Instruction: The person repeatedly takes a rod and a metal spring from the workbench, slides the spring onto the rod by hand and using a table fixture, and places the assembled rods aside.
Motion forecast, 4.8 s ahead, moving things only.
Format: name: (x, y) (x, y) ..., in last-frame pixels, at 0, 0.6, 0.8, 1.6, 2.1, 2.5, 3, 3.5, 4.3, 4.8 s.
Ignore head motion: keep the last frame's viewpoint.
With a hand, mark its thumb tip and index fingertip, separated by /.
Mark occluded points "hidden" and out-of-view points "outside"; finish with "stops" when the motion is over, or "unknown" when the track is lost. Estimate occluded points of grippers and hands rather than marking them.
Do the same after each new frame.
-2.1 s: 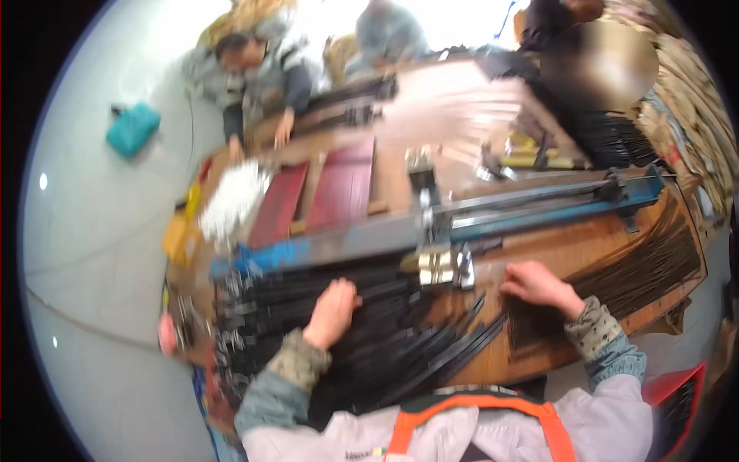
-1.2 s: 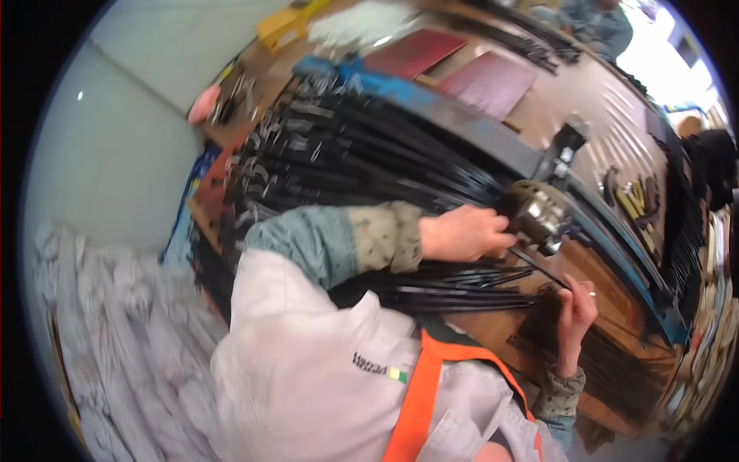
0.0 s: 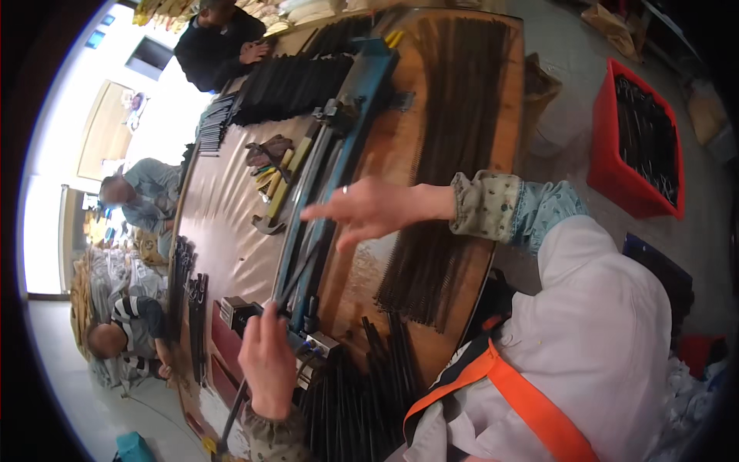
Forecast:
black rod with cord loop: (261, 346) (273, 380) (277, 402) outside (259, 461) outside (261, 396) (258, 380) (268, 393) (247, 406)
long coil spring: (341, 202) (330, 259) (312, 295) (182, 339) (206, 327) (263, 318) (284, 264) (287, 246) hidden hidden
left hand: (273, 325)/(269, 305) (298, 347)/(287, 332) (289, 370)/(278, 355) (248, 450)/(240, 446) (247, 440)/(241, 437) (260, 439)/(252, 436) (265, 357)/(265, 358) (264, 337)/(264, 341) (275, 350)/(276, 358) (256, 385)/(251, 382)
right hand: (340, 227)/(314, 199) (324, 278)/(287, 258) (318, 275)/(295, 285) (255, 352)/(254, 342) (266, 352)/(267, 342) (276, 298)/(277, 295) (309, 174)/(311, 170) (314, 166)/(314, 163) (335, 303)/(325, 300) (374, 291)/(369, 280)

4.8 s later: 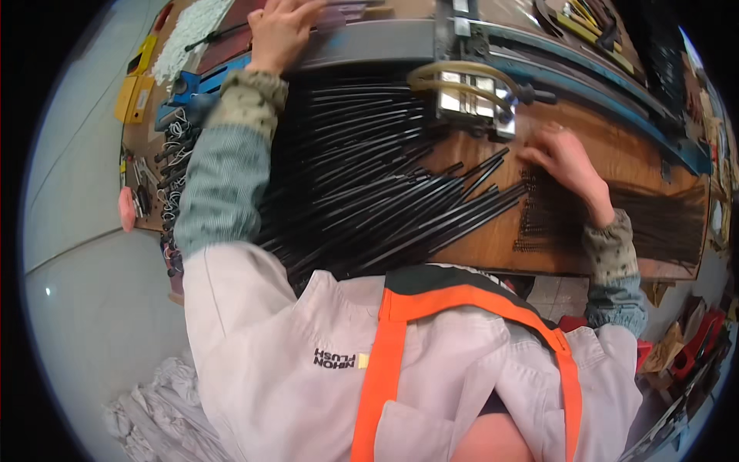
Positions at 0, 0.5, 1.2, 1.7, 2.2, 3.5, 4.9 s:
black rod with cord loop: hidden hidden (395, 149) (408, 164) (419, 172) (584, 95) (309, 8)
long coil spring: hidden hidden hidden (614, 216) (630, 216) (666, 204) hidden
left hand: (319, 17)/(320, 9) (339, 104)/(322, 98) (452, 148)/(450, 139) (462, 161)/(464, 149) (487, 177)/(489, 164) (599, 132)/(617, 128) outside
right hand: (527, 154)/(538, 146) (545, 154)/(556, 148) (529, 159)/(527, 142) (545, 190)/(543, 179) (547, 188)/(546, 165) (691, 213)/(697, 214) (635, 125)/(633, 111)

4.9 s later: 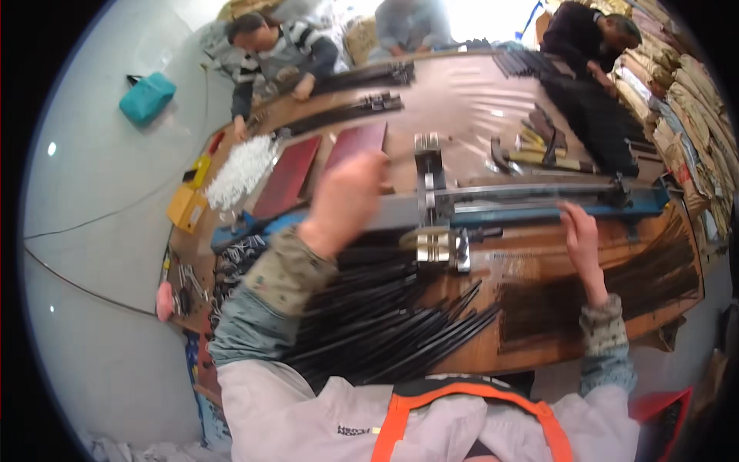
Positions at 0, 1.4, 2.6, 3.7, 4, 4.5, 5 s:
black rod with cord loop: (335, 202) (342, 203) (359, 200) hidden hidden hidden hidden
black rod with cord loop: hidden hidden hidden (360, 356) (377, 344) (377, 298) (505, 190)
long coil spring: hidden hidden hidden hidden (576, 278) (593, 286) (599, 221)
left hand: (376, 174)/(382, 165) (404, 195)/(392, 196) (397, 195)/(390, 197) (399, 323)/(392, 323) (454, 314)/(448, 311) (474, 301)/(463, 296) (533, 203)/(559, 194)
right hand: (566, 212)/(561, 202) (568, 182)/(572, 183) (499, 245)/(500, 223) (499, 263)/(505, 267) (503, 289)/(505, 289) (519, 303)/(503, 286) (588, 233)/(604, 202)

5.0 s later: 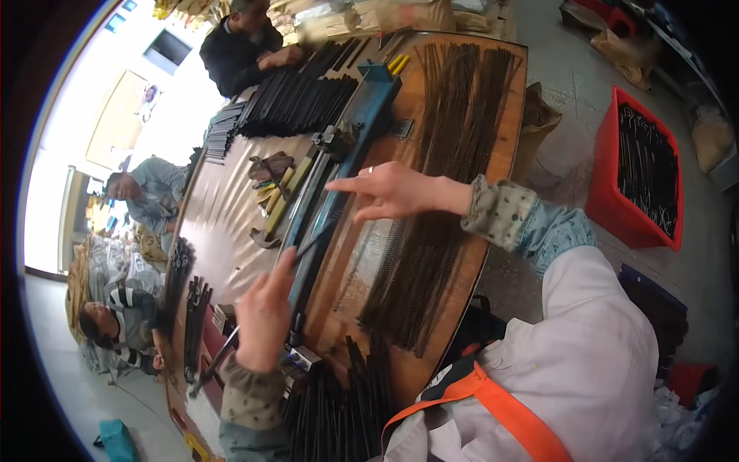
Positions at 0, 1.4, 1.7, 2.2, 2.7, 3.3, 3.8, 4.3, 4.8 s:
black rod with cord loop: (256, 314) (252, 361) (203, 398) (231, 439) (240, 443) (247, 390) (250, 387) (249, 379) (249, 369)
long coil spring: (352, 196) (295, 267) (223, 263) (188, 315) (266, 292) (285, 265) (291, 265) hidden hidden
left hand: (286, 280)/(289, 250) (266, 345)/(265, 323) (203, 387)/(198, 380) (227, 427)/(221, 423) (239, 420)/(231, 413) (257, 350)/(258, 351) (264, 342)/(266, 348) (256, 350)/(256, 353) (254, 343)/(253, 344)
right hand: (360, 213)/(333, 182) (313, 268)/(288, 251) (284, 271)/(285, 264) (240, 350)/(238, 344) (286, 260)/(287, 262) (313, 193)/(317, 188) (318, 201)/(311, 200) (332, 288)/(314, 283) (355, 281)/(342, 272)

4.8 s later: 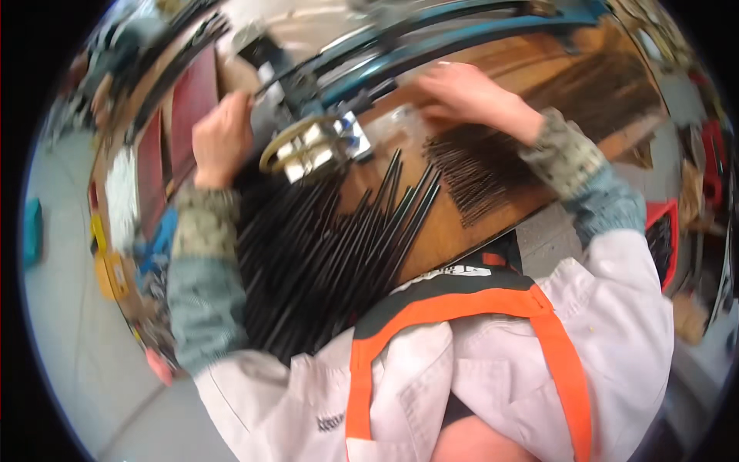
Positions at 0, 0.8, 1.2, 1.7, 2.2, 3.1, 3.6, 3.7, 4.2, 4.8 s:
black rod with cord loop: hidden (290, 305) (289, 286) (301, 242) (330, 196) (375, 76) (344, 80) (370, 86) (326, 127) (308, 143)
long coil spring: hidden hidden (563, 114) (575, 113) (576, 109) (593, 87) (565, 71) (565, 85) (541, 116) (563, 134)
left hand: (248, 102)/(246, 103) (296, 272)/(287, 275) (383, 208)/(368, 211) (418, 185)/(398, 188) (423, 169)/(422, 155) (438, 89)/(453, 73) (405, 83)/(419, 49) (423, 91)/(439, 66) (402, 134)/(428, 107) (412, 153)/(447, 117)
right hand: (430, 107)/(422, 88) (414, 145)/(411, 137) (423, 171)/(413, 162) (453, 151)/(444, 140) (482, 152)/(470, 126) (530, 72)/(533, 48) (551, 52)/(554, 33) (519, 59)/(519, 28) (540, 25)/(539, 24) (597, 45)/(608, 39)

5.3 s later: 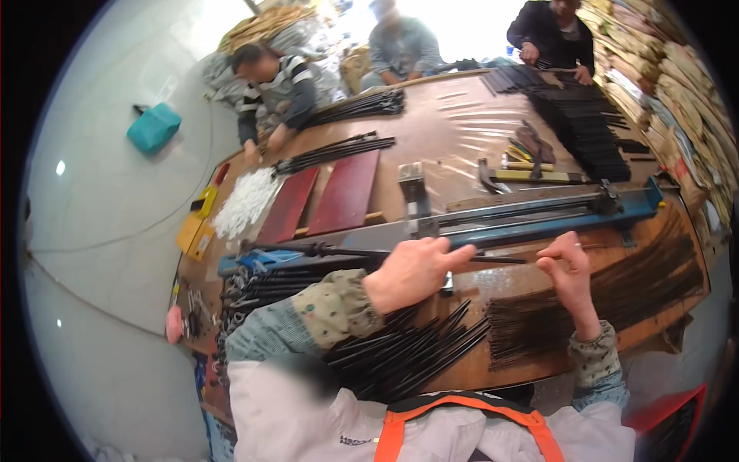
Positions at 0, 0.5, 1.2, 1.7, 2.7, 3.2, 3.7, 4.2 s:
black rod with cord loop: (398, 255) (355, 262) (256, 262) (282, 256) (344, 236) (349, 245) hidden hidden
long coil spring: (545, 260) (504, 251) (399, 153) (449, 200) (468, 219) hidden hidden hidden
left hand: (443, 266)/(467, 247) (402, 262)/(426, 244) (272, 246)/(269, 233) (306, 244)/(310, 231) (395, 228)/(387, 231) (390, 230)/(385, 233) (347, 230)/(351, 223) (406, 349)/(401, 348)
right hand: (539, 259)/(544, 256) (509, 255)/(508, 236) (396, 214)/(396, 206) (509, 195)/(510, 195) (507, 253)/(505, 236) (480, 263)/(477, 257) (506, 324)/(492, 299) (488, 299)/(492, 298)

